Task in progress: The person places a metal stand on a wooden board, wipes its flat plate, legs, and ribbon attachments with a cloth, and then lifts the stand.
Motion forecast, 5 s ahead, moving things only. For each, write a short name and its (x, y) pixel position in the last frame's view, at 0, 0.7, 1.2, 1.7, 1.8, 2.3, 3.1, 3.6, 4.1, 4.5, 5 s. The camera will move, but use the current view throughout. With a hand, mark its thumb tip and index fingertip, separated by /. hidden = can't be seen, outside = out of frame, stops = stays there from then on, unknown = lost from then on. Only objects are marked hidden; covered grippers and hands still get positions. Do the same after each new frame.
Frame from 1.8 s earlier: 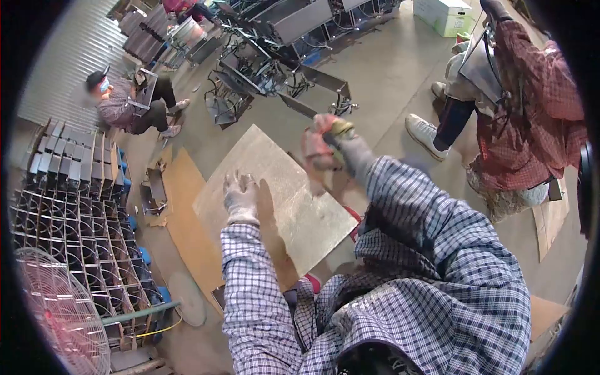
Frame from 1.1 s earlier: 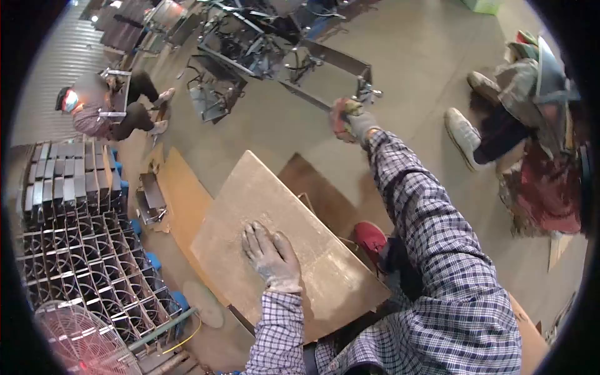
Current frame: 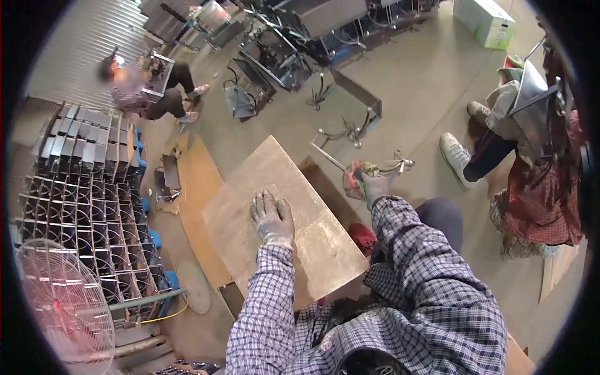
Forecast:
metal stand with ribbon bows: (352, 161) (365, 171) (369, 159) (273, 288) (270, 294) (281, 288) (275, 274) (267, 284) (259, 308) (261, 293) (260, 294)
multicolored cloth rag: (358, 179) (363, 181) (384, 241) (311, 332) (301, 331) (322, 298) (329, 283) (334, 299) (312, 327) (295, 303) (292, 302)
left hand: (283, 203)/(266, 193) (267, 317)/(262, 305) (263, 317)/(259, 307) (206, 337)/(208, 320) (213, 331)/(218, 321) (216, 331)/(232, 320) (239, 315)/(242, 307) (195, 324)/(201, 309) (180, 317)/(196, 310) (201, 307)/(208, 305) (208, 299)/(212, 302)
right hand: (360, 173)/(363, 172) (368, 177)/(374, 168) (382, 246)/(400, 218) (314, 334)/(300, 312) (303, 334)/(297, 316) (322, 300)/(317, 279) (338, 290)/(333, 278) (342, 307)/(338, 290) (325, 333)/(317, 324) (301, 307)/(300, 297) (300, 307)/(297, 297)

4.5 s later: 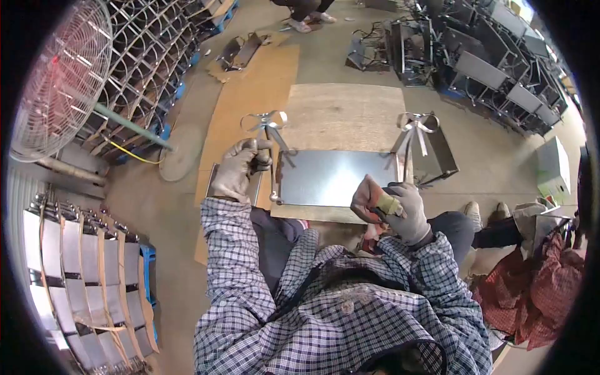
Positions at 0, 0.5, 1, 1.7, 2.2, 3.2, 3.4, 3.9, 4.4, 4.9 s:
metal stand with ribbon bows: (337, 173) (335, 174) (336, 177) (345, 175) (363, 174) (376, 182) (373, 177) (354, 173) stops
multicolored cloth rag: (373, 201) (370, 198) (369, 200) (371, 198) (396, 202) (415, 211) (420, 211) (447, 207) (436, 218) (406, 199)
left hand: (255, 143)/(265, 147) (260, 144)/(263, 150) (242, 144)/(249, 147) (263, 164)/(265, 166) (350, 172)/(351, 174) (411, 138)/(408, 145) (408, 141)/(405, 148) (379, 199)/(382, 198) (423, 232)/(419, 235) (383, 190)/(387, 189)
right hand: (378, 207)/(381, 198) (376, 207)/(379, 196) (375, 218)/(376, 202) (376, 211)/(380, 194) (402, 209)/(406, 196) (437, 197)/(433, 189) (438, 198)/(433, 191) (471, 208)/(463, 194) (467, 210)/(449, 194) (453, 207)/(438, 193)

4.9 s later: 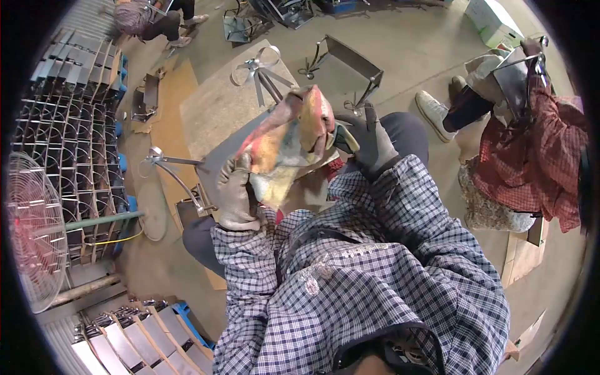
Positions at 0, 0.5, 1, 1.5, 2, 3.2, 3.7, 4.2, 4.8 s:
metal stand with ribbon bows: (232, 152) (232, 152) (232, 152) (232, 152) (232, 152) (261, 106) (259, 140) (237, 166) (236, 161)
multicolored cloth rag: (289, 142) (282, 140) (286, 134) (273, 138) (293, 128) (300, 124) (302, 124) (302, 148) (286, 96)
left hand: (246, 154)/(252, 150) (237, 158)/(241, 145) (243, 147)/(245, 141) (209, 149)/(207, 144) (271, 142)/(271, 130) (301, 111)/(296, 98) (263, 131)/(261, 130) (270, 130)/(259, 124) (268, 128)/(259, 122)
right hand: (362, 113)/(337, 110) (332, 138)/(335, 110) (355, 104)/(362, 95) (313, 143)/(297, 112) (316, 119)/(303, 100) (304, 135)/(298, 115) (302, 139)/(304, 118) (314, 163)/(303, 147) (289, 97)/(284, 88)

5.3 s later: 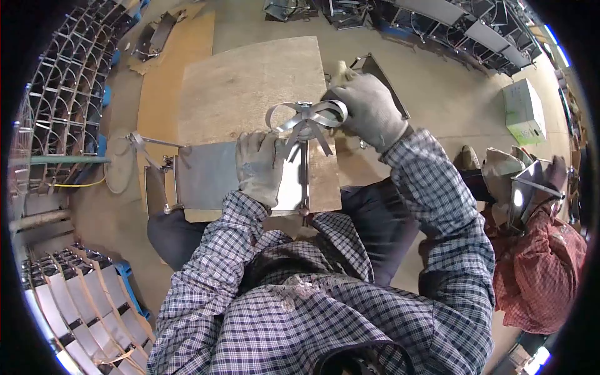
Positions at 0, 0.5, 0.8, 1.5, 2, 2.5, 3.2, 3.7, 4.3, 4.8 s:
metal stand with ribbon bows: (234, 172) (234, 172) (234, 170) (235, 172) (235, 172) (234, 171) (235, 171) (231, 173) (237, 165) (242, 160)
multicolored cloth rag: (331, 108) (331, 115) (322, 163) (332, 123) (331, 131) (332, 128) (324, 188) (290, 218) (286, 217) (265, 179)
left hand: (282, 148)/(275, 140) (280, 147)/(274, 138) (278, 149)/(273, 138) (278, 146)/(272, 137) (278, 147)/(272, 139) (276, 146)/(271, 138) (274, 145)/(268, 137) (264, 168)/(273, 163) (300, 188)/(286, 181) (292, 131)/(294, 112)
right hand: (334, 118)/(331, 103) (330, 113)/(332, 105) (333, 160)/(332, 153) (330, 120)/(332, 110) (334, 126)/(336, 119) (333, 125)/(334, 116) (337, 191)/(337, 179) (279, 239)/(283, 221) (308, 231)/(316, 201) (302, 220)/(299, 206)

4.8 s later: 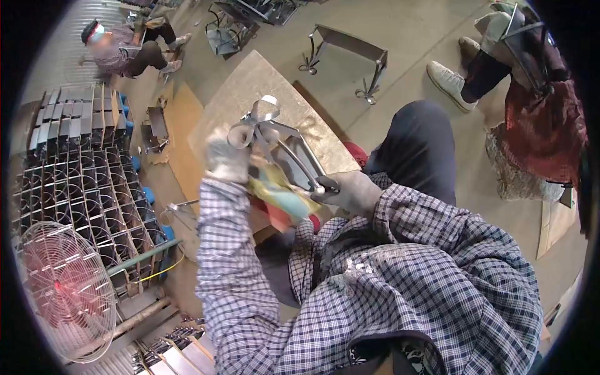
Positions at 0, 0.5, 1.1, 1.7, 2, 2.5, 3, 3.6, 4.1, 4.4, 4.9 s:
metal stand with ribbon bows: (262, 178) (261, 176) (264, 178) (263, 187) (265, 186) (267, 188) (263, 184) (261, 188) (261, 186) (261, 191) (268, 191)
multicolored cloth rag: (272, 183) (276, 184) (277, 181) (283, 195) (286, 175) (263, 172) (274, 189) (266, 188) (265, 164) (286, 197) (316, 194)
left hand: (267, 136)/(261, 121) (264, 150)/(259, 138) (286, 177)/(285, 170) (301, 198)/(297, 189) (280, 168)/(273, 158) (255, 153)/(252, 149) (300, 190)/(286, 183) (286, 176)/(277, 179) (262, 164)/(254, 155) (295, 204)/(283, 197) (301, 210)/(310, 205)
right hand: (322, 199)/(318, 188) (325, 195)/(320, 189) (325, 195)/(315, 185) (325, 199)/(318, 185) (321, 192)/(314, 179) (319, 195)/(313, 184) (325, 195)/(316, 180) (325, 193)/(317, 185) (322, 195)/(314, 182) (328, 195)/(317, 182) (331, 175)/(329, 157)

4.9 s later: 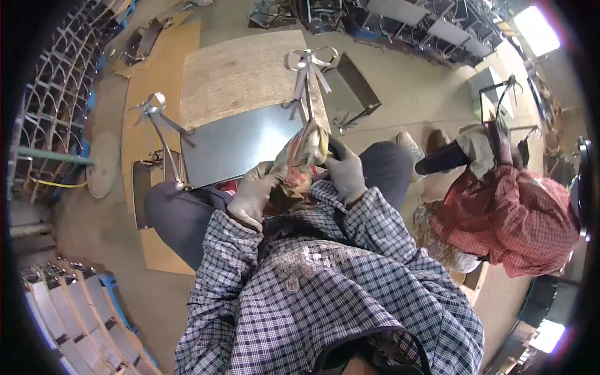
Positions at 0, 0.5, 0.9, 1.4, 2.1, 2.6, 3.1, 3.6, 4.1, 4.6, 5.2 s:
metal stand with ribbon bows: (244, 141) (242, 145) (241, 139) (244, 137) (244, 137) (244, 137) (243, 137) (266, 124) (291, 117) stops
multicolored cloth rag: (300, 161) (286, 171) (299, 166) (257, 178) (158, 193) (178, 183) (180, 175) (211, 151) (228, 162) (211, 131) (215, 149)
left hand: (285, 164)/(290, 167) (262, 160)/(272, 161) (282, 165)/(284, 174) (220, 153)/(245, 150) (120, 178)/(128, 178) (175, 186)/(176, 159) (184, 179)/(178, 158) (218, 150)/(215, 142) (233, 166)/(224, 155) (218, 132)/(207, 122) (218, 152)/(213, 138)
right hand: (321, 152)/(323, 139) (308, 190)/(313, 161) (314, 139)/(311, 136) (372, 140)/(381, 123) (203, 158)/(204, 150) (196, 166)/(198, 153) (191, 158)/(190, 145) (290, 100)/(295, 83) (242, 117)/(240, 105) (242, 120)/(243, 110) (239, 123)/(240, 107)

